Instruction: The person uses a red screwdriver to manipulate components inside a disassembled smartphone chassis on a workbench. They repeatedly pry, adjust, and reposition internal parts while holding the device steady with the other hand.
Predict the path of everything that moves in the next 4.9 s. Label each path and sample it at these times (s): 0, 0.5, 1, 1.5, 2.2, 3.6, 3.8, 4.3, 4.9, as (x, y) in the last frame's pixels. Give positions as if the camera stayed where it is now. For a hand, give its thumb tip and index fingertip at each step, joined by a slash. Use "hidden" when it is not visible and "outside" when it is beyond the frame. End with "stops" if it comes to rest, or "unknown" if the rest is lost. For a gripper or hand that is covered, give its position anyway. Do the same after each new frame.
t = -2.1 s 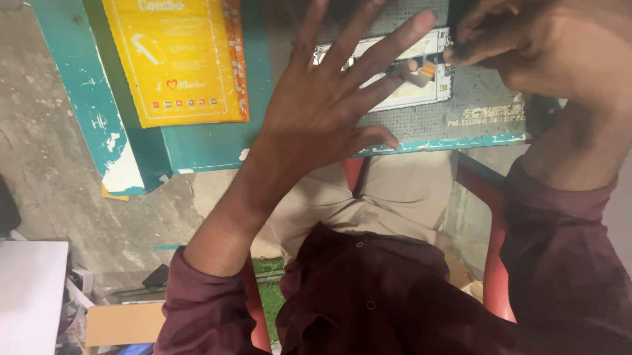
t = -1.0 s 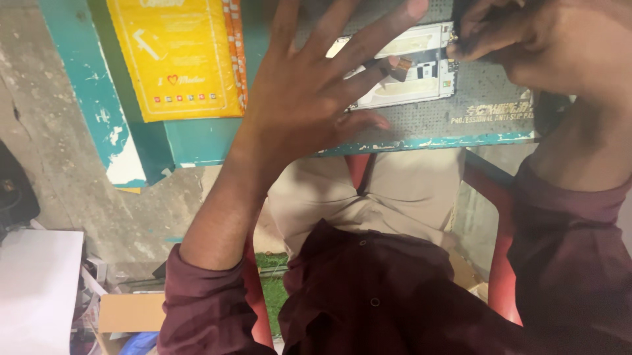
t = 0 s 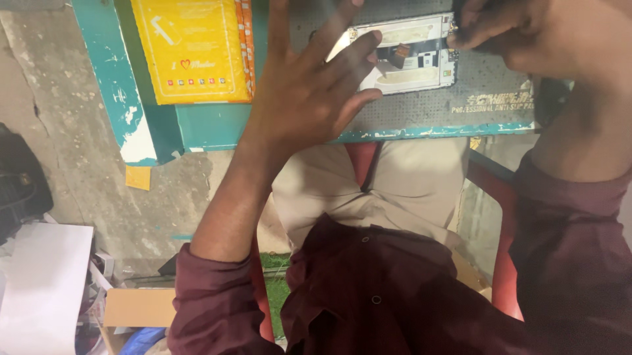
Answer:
disassembled smartphone chassis: (389, 57) (392, 56) (378, 64) (378, 60) stops
left hand: (365, 98)/(363, 65) (345, 109)/(320, 48) (336, 116)/(315, 63) (335, 114)/(314, 62) (335, 114)/(317, 57) (326, 110)/(311, 63) (325, 111)/(312, 64) (329, 108)/(312, 64) (329, 106)/(312, 64)
right hand: (509, 50)/(462, 34) (504, 17)/(470, 23) (392, 89)/(380, 84) (387, 84)/(370, 88) (388, 78)/(364, 86) (380, 81)/(370, 86) (376, 77)/(365, 85) (381, 74)/(373, 90) (361, 78)/(373, 91)

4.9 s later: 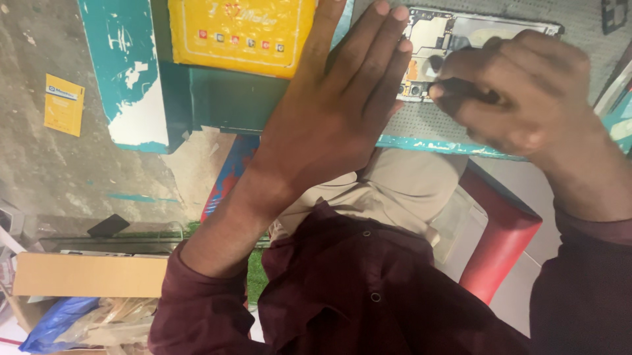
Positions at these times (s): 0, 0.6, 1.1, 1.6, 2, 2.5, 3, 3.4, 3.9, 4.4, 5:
right hand: (440, 77)/(454, 97) (479, 86)/(451, 97) (475, 82)/(444, 92) (456, 91)/(435, 95) (488, 80)/(456, 86) (461, 96)/(438, 96) (464, 95)/(443, 90) (464, 79)/(438, 88) (459, 105)/(466, 109) (447, 115)/(447, 115) (441, 114)/(442, 110)

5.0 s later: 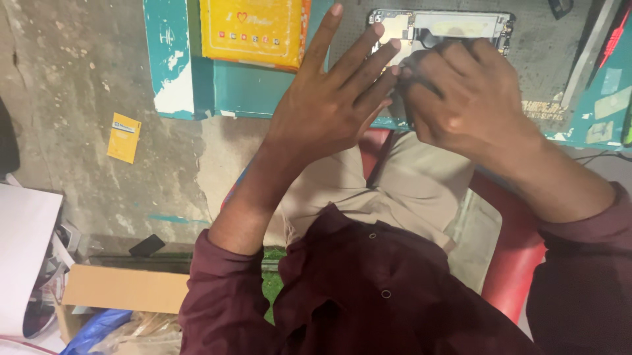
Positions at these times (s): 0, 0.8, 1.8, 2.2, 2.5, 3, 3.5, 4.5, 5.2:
green and black toothbrush: hidden outside outside outside outside outside outside outside (574, 67)
left hand: (381, 100)/(386, 72) (385, 95)/(380, 43) (383, 90)/(377, 40) (384, 90)/(374, 41) (379, 88)/(372, 39) (376, 84)/(370, 37) (371, 87)/(368, 42) (373, 84)/(373, 39) (374, 84)/(374, 41)
right hand: (413, 92)/(411, 85) (416, 102)/(411, 73) (453, 110)/(465, 64) (462, 109)/(485, 67) (539, 57)/(533, 41) (577, 56)/(570, 40) (578, 39)/(578, 21) (607, 72)/(608, 62) (551, 84)/(545, 68)

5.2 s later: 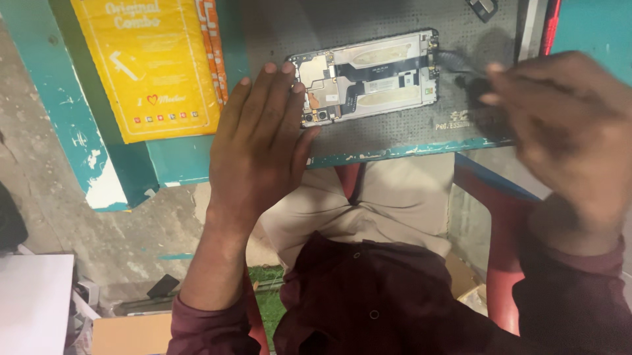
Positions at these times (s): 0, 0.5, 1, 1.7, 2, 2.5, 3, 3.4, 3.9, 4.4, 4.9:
green and black toothbrush: (509, 84) (503, 117) (514, 107) (518, 124) (503, 147) (534, 85) (523, 55) (517, 72) (514, 47) (565, 51) (611, 55)
right hand: (493, 99)/(480, 85) (482, 130)/(478, 110) (488, 106)/(485, 90) (491, 113)/(492, 98) (482, 129)/(482, 114) (514, 76)/(521, 65) (514, 51)/(512, 46) (509, 57)/(514, 52) (511, 54)/(502, 40) (597, 54)/(605, 28) (500, 82)/(476, 69)

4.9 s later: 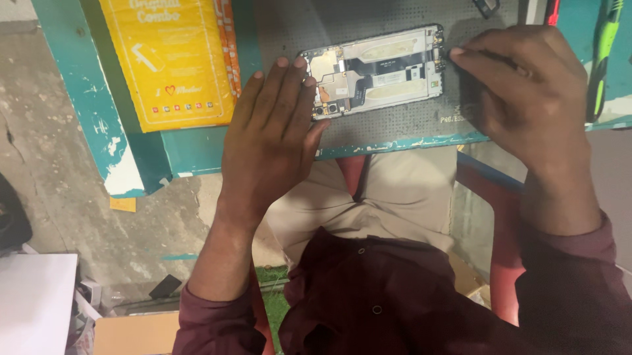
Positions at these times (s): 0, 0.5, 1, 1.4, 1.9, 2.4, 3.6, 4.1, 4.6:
disassembled smartphone chassis: (371, 72) (371, 70) (370, 73) (370, 72) (377, 71) (375, 75) (389, 70) (389, 70) (383, 71)
left hand: (325, 122)/(308, 83) (322, 119)/(308, 81) (325, 121)/(310, 82) (324, 121)/(307, 81) (328, 125)/(309, 84) (327, 126)/(309, 86) (289, 119)/(288, 80) (298, 114)/(294, 79) (332, 125)/(302, 58)
right hand: (499, 78)/(476, 65) (476, 86)/(453, 63) (454, 91)/(443, 67) (455, 75)/(454, 74) (486, 79)/(463, 72) (475, 84)/(452, 73) (481, 78)/(478, 65) (479, 80)/(476, 63) (425, 97)/(460, 14)

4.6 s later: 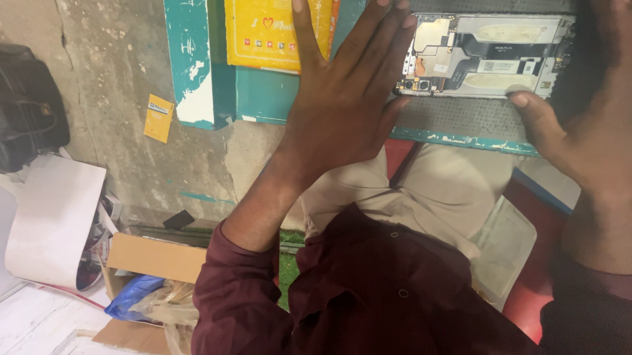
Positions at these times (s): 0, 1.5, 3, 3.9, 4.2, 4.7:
disassembled smartphone chassis: (484, 55) (492, 58) (481, 56) (479, 37) (480, 40) (455, 73)
left hand: (408, 102)/(407, 19) (404, 115)/(392, 30) (392, 100)/(371, 10) (418, 30)/(428, 3) (430, 44)/(436, 15) (431, 51)/(446, 42)
right hand: (511, 96)/(600, 9) (509, 102)/(602, 18) (498, 113)/outside (532, 110)/outside (552, 93)/(574, 60) (490, 147)/(514, 115)

